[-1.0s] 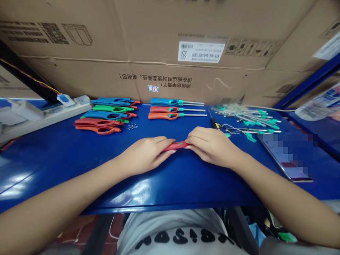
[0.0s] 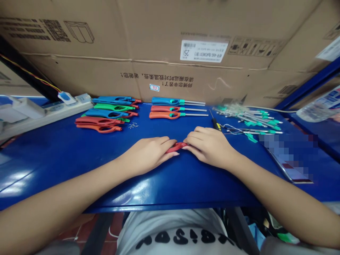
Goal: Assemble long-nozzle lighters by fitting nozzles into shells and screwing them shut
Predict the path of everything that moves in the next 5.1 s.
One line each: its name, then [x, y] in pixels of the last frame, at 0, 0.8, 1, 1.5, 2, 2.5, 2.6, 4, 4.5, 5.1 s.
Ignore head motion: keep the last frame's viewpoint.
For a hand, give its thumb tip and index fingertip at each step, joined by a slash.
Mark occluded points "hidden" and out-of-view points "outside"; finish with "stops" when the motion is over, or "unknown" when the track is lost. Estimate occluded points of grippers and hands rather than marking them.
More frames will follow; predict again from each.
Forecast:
red long-nozzle lighter: [171, 148] [161, 142] [163, 146] [165, 148] [165, 151] [165, 153] [165, 149] [179, 145] [183, 148] [178, 147]
green nozzle collar: hidden [203, 134] [197, 143] [189, 145] [182, 149] [182, 152] [182, 147] [199, 142] [203, 144] hidden
black and yellow screwdriver: [216, 123] [216, 123] [216, 123] [216, 123] [216, 123] [216, 123] [216, 123] [217, 121] [188, 119] [145, 121]
left hand: [177, 154]/[176, 144] [170, 144]/[170, 136] [173, 149]/[172, 142] [175, 152]/[174, 144] [175, 157]/[174, 149] [175, 157]/[169, 154] [176, 155]/[173, 148] [162, 149]/[166, 141] [165, 153]/[170, 148] [167, 153]/[169, 149]
right hand: [184, 146]/[188, 145] [200, 137]/[200, 138] [193, 147]/[189, 144] [188, 151]/[188, 144] [183, 151]/[188, 150] [181, 154]/[185, 155] [182, 150]/[185, 151] [214, 128]/[218, 119] [196, 116]/[192, 118] [156, 120]/[154, 119]

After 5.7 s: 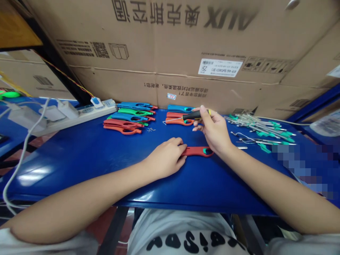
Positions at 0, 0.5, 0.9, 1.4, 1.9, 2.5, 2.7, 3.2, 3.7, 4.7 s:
black and yellow screwdriver: [191, 115] [190, 118] [219, 118] [225, 119] [228, 121] [224, 130] [224, 131] [215, 125] [209, 131] [208, 137]
small screw: [165, 123] [161, 119] [185, 133] [191, 136] [192, 142] [196, 156] [196, 155] [193, 148] [194, 150] hidden
left hand: [186, 156]/[187, 151] [187, 156]/[190, 150] [194, 146]/[191, 132] [191, 139]/[191, 140] [192, 144]/[192, 144] [198, 160]/[196, 159] [197, 160]/[195, 160] [191, 159]/[194, 146] [190, 158]/[194, 150] [194, 162]/[194, 157]
right hand: [200, 106]/[192, 112] [198, 114]/[193, 114] [236, 102]/[221, 116] [248, 100]/[227, 115] [254, 98]/[232, 118] [227, 128]/[220, 105] [210, 138]/[223, 111] [205, 137]/[216, 105] [201, 140]/[206, 111] [201, 145]/[196, 121]

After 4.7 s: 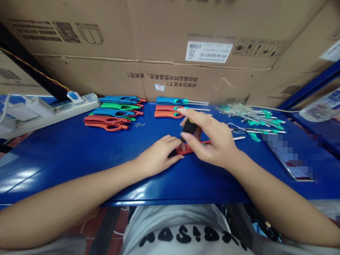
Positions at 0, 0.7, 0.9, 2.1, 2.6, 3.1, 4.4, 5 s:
black and yellow screwdriver: [189, 129] [191, 124] [196, 125] [192, 129] [190, 123] [191, 125] [190, 126] [192, 123]
right hand: [186, 138]/[177, 111] [191, 124]/[183, 104] [191, 123]/[186, 106] [193, 123]/[184, 120] [199, 118]/[181, 108] [187, 130]/[181, 113] [194, 124]/[181, 110] [200, 115]/[184, 103]

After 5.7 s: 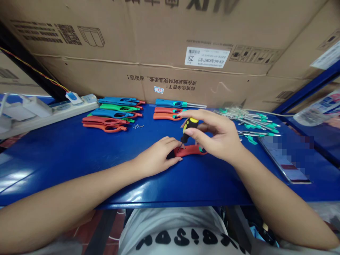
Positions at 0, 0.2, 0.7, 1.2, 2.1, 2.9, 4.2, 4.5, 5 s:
red long-nozzle lighter: [191, 150] [191, 149] [192, 149] [191, 150] [191, 150] [184, 152] [172, 108] stops
green nozzle collar: hidden hidden hidden hidden hidden [206, 153] [187, 109] stops
black and yellow screwdriver: [188, 130] [190, 127] [190, 128] [189, 126] [198, 129] [238, 103] [220, 124] stops
left hand: [182, 159]/[184, 151] [181, 159]/[184, 150] [182, 159]/[185, 151] [182, 159]/[185, 150] [181, 158]/[185, 150] [170, 157]/[177, 145] [164, 108]/[163, 105] [145, 96]/[140, 96] unknown
right hand: [187, 132]/[178, 116] [197, 122]/[183, 106] [189, 126]/[182, 116] [193, 124]/[179, 110] [184, 128]/[182, 120] [220, 105]/[224, 105] [214, 130]/[212, 124] [212, 128]/[214, 122] [213, 119]/[213, 115]

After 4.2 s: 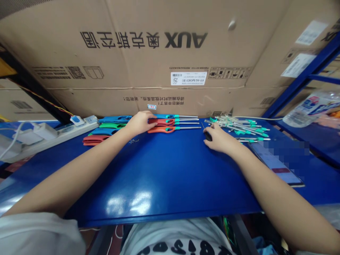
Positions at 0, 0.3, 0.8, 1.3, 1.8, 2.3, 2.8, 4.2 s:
blue lighter shell half: [116, 119] [117, 119] [119, 118] [121, 118] [174, 155] [173, 152] [177, 144] [167, 144]
blue lighter shell half: hidden hidden hidden hidden hidden [173, 155] [177, 154] [180, 162]
left hand: [157, 123]/[157, 120] [140, 113]/[136, 114] unknown
right hand: [205, 139]/[203, 134] [203, 138]/[205, 132] [202, 130]/[202, 126] [196, 133]/[194, 129] [183, 161]/[180, 152] [189, 157]/[190, 155] [194, 140]/[195, 143] [237, 141]/[233, 139]

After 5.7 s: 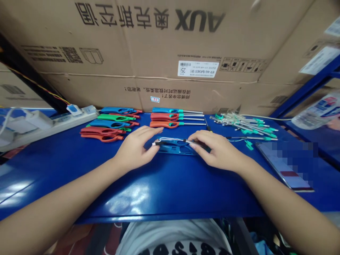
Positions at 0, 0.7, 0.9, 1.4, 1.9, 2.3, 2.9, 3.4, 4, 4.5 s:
metal nozzle with white wires: [187, 142] [178, 152] [177, 154] [178, 158] [179, 160] [180, 165] [190, 147] [193, 157] [195, 150] [195, 152]
left hand: [157, 143]/[165, 132] [172, 156]/[175, 153] [172, 158]/[177, 153] [174, 163]/[177, 159] [176, 163]/[177, 160] [179, 167]/[177, 168] [173, 154]/[175, 144] [174, 155]/[177, 151] [172, 149]/[177, 145] [173, 151]/[178, 149]
right hand: [192, 146]/[189, 144] [181, 157]/[180, 157] [181, 157]/[180, 159] [181, 161]/[182, 159] [180, 162]/[183, 162] [177, 165]/[191, 170] [190, 146]/[206, 152] [193, 157]/[210, 163] [197, 153]/[196, 151] [198, 152]/[197, 154]

